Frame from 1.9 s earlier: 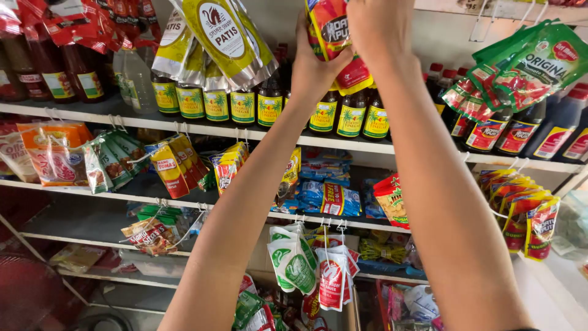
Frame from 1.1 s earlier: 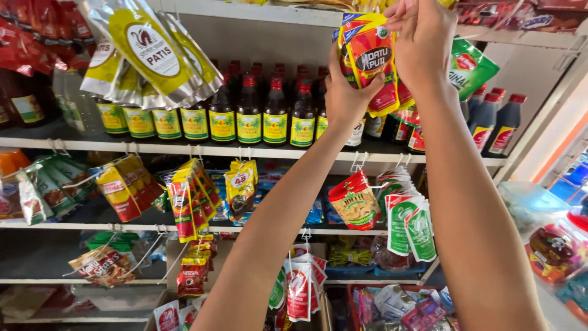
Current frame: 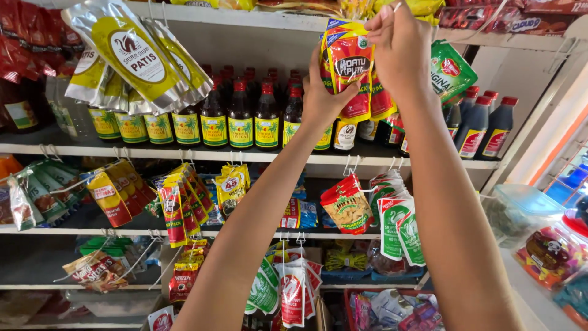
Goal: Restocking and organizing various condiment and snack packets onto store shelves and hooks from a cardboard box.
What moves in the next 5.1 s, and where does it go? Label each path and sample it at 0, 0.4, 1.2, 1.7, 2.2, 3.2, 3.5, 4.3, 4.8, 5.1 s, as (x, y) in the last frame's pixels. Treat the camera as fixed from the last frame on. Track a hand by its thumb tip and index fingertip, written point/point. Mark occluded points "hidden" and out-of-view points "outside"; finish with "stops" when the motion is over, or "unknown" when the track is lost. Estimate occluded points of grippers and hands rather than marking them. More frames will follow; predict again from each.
bunch of large red-yellow Datu Puti pouches: (353, 69) (353, 72) (349, 100) stops
bunch of red-yellow Datu Puti budget pouches: (184, 202) (184, 202) (184, 202) (184, 202) (165, 199) (165, 192) (156, 188) (125, 229) (143, 311) (185, 320)
left hand: (359, 88)/(314, 47) (362, 89)/(314, 54) (276, 245)/(270, 218) (183, 248)/(171, 232) (183, 223)/(171, 219) (202, 211)/(172, 193) (196, 206)/(163, 188) (188, 243)/(147, 215) (225, 299)/(178, 264) (265, 302)/(206, 253)
right hand: (385, 7)/(377, 24) (381, 33)/(376, 30) (277, 240)/(270, 220) (187, 244)/(183, 220) (145, 203)/(148, 188) (147, 201)/(142, 197) (144, 197)/(136, 193) (117, 246)/(112, 246) outside outside

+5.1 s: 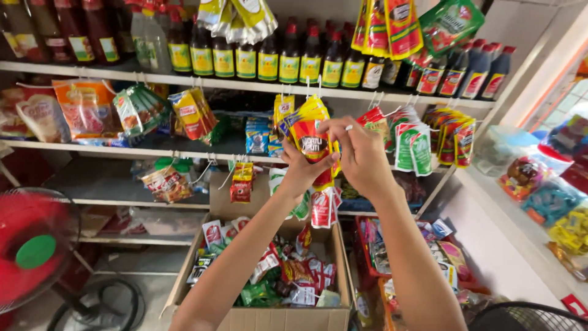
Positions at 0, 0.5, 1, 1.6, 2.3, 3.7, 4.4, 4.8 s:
bunch of red-yellow Datu Puti budget pouches: (311, 138) (347, 48) (344, 15) (339, 29) (332, 51) stops
left hand: (338, 156)/(290, 137) (370, 71)/(325, 43) (361, 25)/(329, 7) (353, 40)/(319, 23) (344, 138)/(332, 105) (373, 191)/(377, 165) (381, 135)/(363, 110) (375, 128)/(368, 118)
right hand: (341, 128)/(329, 129) outside/(377, 19) outside outside (342, 121)/(340, 101) (378, 174)/(379, 160) (400, 110)/(397, 109) (396, 109)/(395, 114)

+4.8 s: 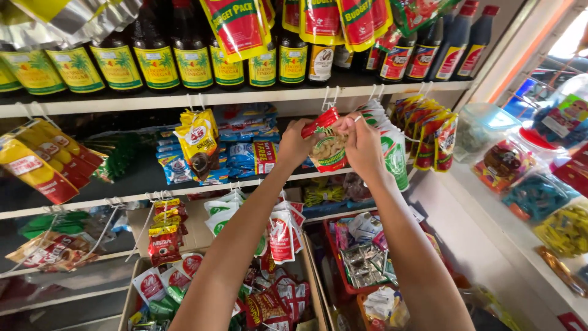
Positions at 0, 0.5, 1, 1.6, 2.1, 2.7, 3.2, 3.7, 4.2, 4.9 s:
bunch of red Jolly mushroom pouches: (327, 141) (315, 140) (223, 212) (113, 260) (84, 165) (99, 168) (112, 162) stops
bunch of green-white Silver Swan vinegar pouches: (390, 147) (390, 147) (390, 147) (390, 147) (390, 147) (390, 147) (390, 147) (390, 147) (355, 136) (355, 127)
left hand: (323, 135)/(312, 121) (308, 129)/(296, 115) (218, 197)/(207, 183) (117, 241)/(108, 225) (71, 158)/(56, 134) (85, 170)/(73, 149) (153, 214)/(138, 189) (339, 191)/(315, 156) (377, 164)/(333, 140) (380, 152)/(331, 127)
right hand: (348, 119)/(347, 124) (346, 114)/(341, 121) (247, 204)/(238, 204) (119, 253)/(110, 254) (53, 138)/(60, 145) (73, 157)/(65, 154) (174, 207)/(170, 201) (389, 156)/(403, 144) (394, 134)/(387, 133) (395, 122)/(387, 122)

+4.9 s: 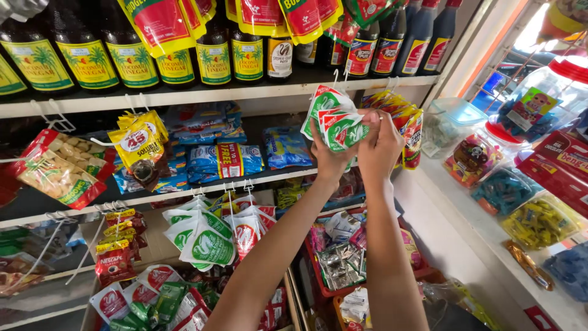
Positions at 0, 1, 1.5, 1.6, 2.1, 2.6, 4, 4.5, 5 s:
bunch of red-yellow Datu Puti budget pouches: (167, 24) (167, 24) (167, 24) (167, 24) (167, 24) (167, 24) (167, 24) outside outside
bunch of green-white Silver Swan vinegar pouches: (335, 120) (197, 138) (198, 146) (198, 147) (198, 154) (200, 160) (203, 181) stops
left hand: (360, 146)/(310, 122) (227, 161)/(185, 136) (227, 171)/(197, 154) (225, 173)/(195, 157) (219, 184)/(182, 160) (221, 194)/(175, 174) (191, 18)/outside outside (206, 17)/(154, 14)
right hand: (374, 113)/(366, 113) (209, 128)/(204, 130) (205, 150)/(197, 145) (202, 154)/(194, 149) (199, 160)/(195, 153) (203, 168)/(198, 149) outside outside outside

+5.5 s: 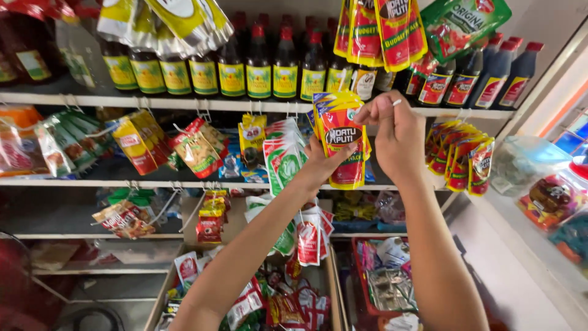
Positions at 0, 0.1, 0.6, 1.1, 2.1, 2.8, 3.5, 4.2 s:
bunch of large red-yellow Datu Puti pouches: (381, 31) (381, 31) (381, 31) (381, 31) (381, 31) (391, 2) outside (437, 48)
bunch of red-yellow Datu Puti budget pouches: (340, 138) (345, 145) (339, 151) (335, 158) stops
left hand: (355, 147)/(324, 133) (358, 154)/(326, 140) (350, 154)/(324, 144) (346, 164)/(316, 151) (386, 60)/(329, 21) (395, 26)/outside (412, 10)/outside (442, 70)/(382, 29)
right hand: (383, 96)/(375, 113) (382, 110)/(373, 123) (364, 121)/(358, 131) (357, 137)/(351, 144) outside outside outside outside

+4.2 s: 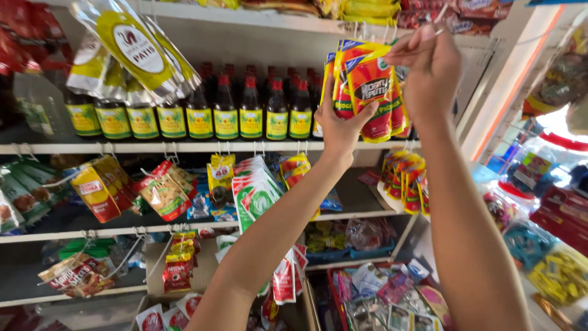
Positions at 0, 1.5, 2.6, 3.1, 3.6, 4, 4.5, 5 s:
bunch of large red-yellow Datu Puti pouches: (367, 90) (374, 167) (371, 178) stops
bunch of small red-yellow Datu Puti sachets: (406, 181) (406, 181) (406, 181) (406, 181) (406, 181) (406, 181) (419, 147) (420, 146)
left hand: (378, 108)/(330, 78) (381, 184)/(356, 161) (379, 208)/(349, 185) (373, 215)/(354, 191) (389, 222)/(386, 205) (421, 208)/(397, 200) (426, 182)/(398, 168) (428, 180)/(404, 161)
right hand: (430, 27)/(413, 47) (411, 154)/(402, 163) (400, 176)/(396, 167) (386, 203)/(398, 185) (424, 205)/(433, 195) (442, 174)/(450, 169) (450, 162)/(441, 166) (460, 163)/(448, 166)

